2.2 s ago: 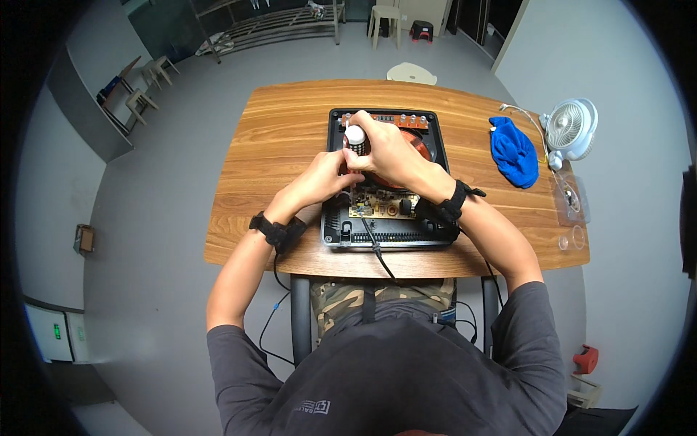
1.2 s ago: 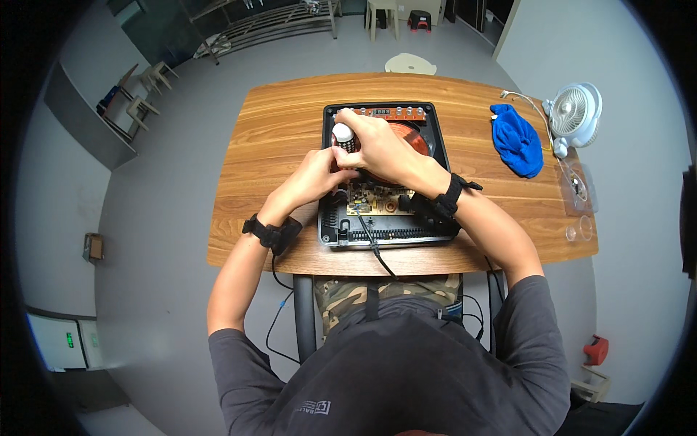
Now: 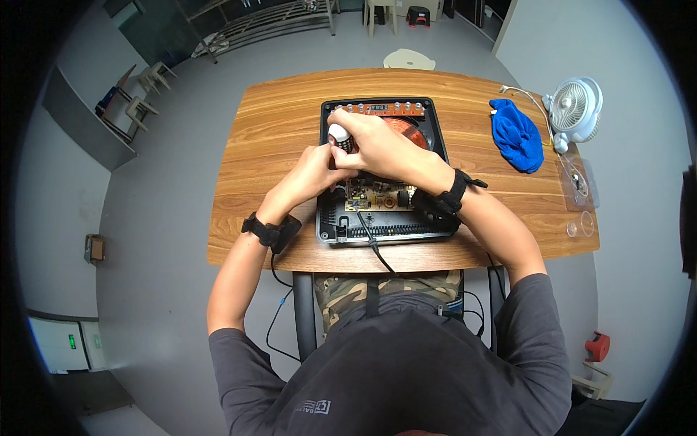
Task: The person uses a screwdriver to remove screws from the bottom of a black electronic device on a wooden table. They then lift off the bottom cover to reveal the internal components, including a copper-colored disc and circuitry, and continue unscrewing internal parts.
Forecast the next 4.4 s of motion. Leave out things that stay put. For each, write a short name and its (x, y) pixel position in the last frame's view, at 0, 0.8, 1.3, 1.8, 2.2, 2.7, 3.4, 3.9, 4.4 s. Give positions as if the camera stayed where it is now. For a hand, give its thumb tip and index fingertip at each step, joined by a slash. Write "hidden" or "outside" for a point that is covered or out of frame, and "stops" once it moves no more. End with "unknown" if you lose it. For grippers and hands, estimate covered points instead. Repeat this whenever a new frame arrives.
screwdriver with white cap and dotted black grip: (342, 144) (327, 149) (319, 148) (311, 144) (318, 156) (317, 150) (315, 143) (318, 143) (321, 140)
left hand: (352, 171)/(342, 169) (328, 168)/(323, 160) (341, 169)/(336, 160) (340, 167)/(334, 156) (335, 164)/(330, 154) (334, 166)/(333, 153) (341, 167)/(334, 154) stops
right hand: (333, 153)/(333, 129) (319, 154)/(341, 137) (321, 150)/(327, 136) (327, 150)/(325, 138) (328, 144)/(334, 137) (326, 145)/(335, 135) stops

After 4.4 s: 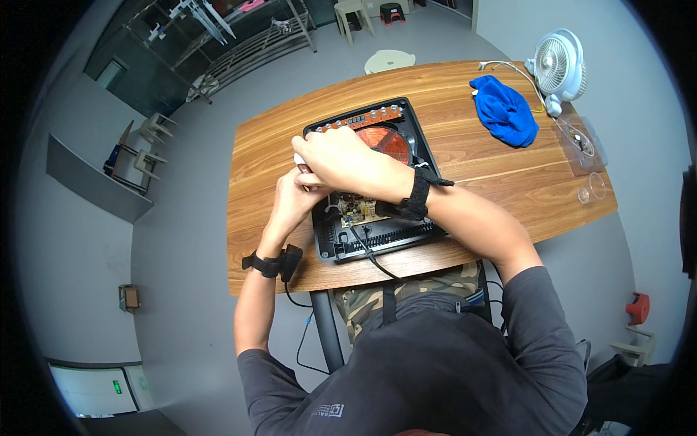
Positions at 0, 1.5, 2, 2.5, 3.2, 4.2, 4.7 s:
screwdriver with white cap and dotted black grip: (304, 167) (302, 172) (295, 160) (283, 157) (297, 156) (320, 190) (324, 194)
left hand: (330, 187)/(319, 178) (320, 193)/(312, 187) (320, 203)/(314, 189) (317, 198)/(313, 192) (289, 198)/(287, 199) (327, 211)/(324, 203) (332, 211)/(330, 204)
right hand: (308, 176)/(307, 152) (305, 184)/(302, 152) (299, 171)/(299, 140) (285, 168)/(286, 133) (297, 165)/(300, 137) (316, 203)/(307, 171) (320, 209)/(309, 176)

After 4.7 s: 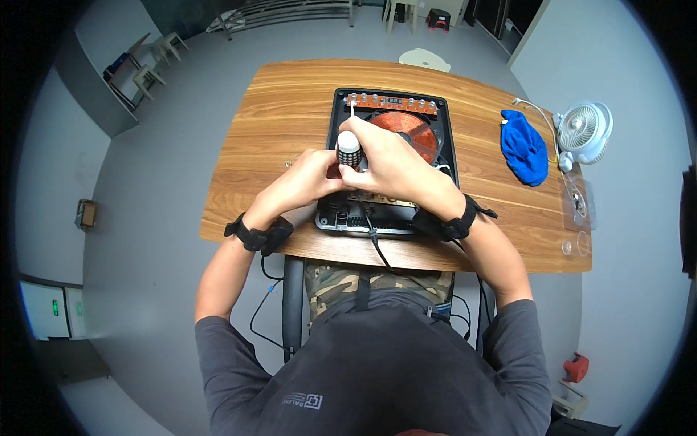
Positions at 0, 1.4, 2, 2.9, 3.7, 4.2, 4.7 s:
screwdriver with white cap and dotted black grip: (348, 158) (353, 156) (337, 153) (311, 153) (316, 158) (319, 154) (322, 155)
left hand: (347, 179)/(346, 171) (353, 183)/(345, 173) (339, 176)/(328, 168) (334, 180)/(331, 169) stops
right hand: (343, 171)/(344, 134) (342, 163)/(348, 134) (335, 157)/(344, 141) (320, 161)/(338, 144) (330, 169)/(337, 147) (325, 163)/(335, 139) (332, 164)/(338, 137)

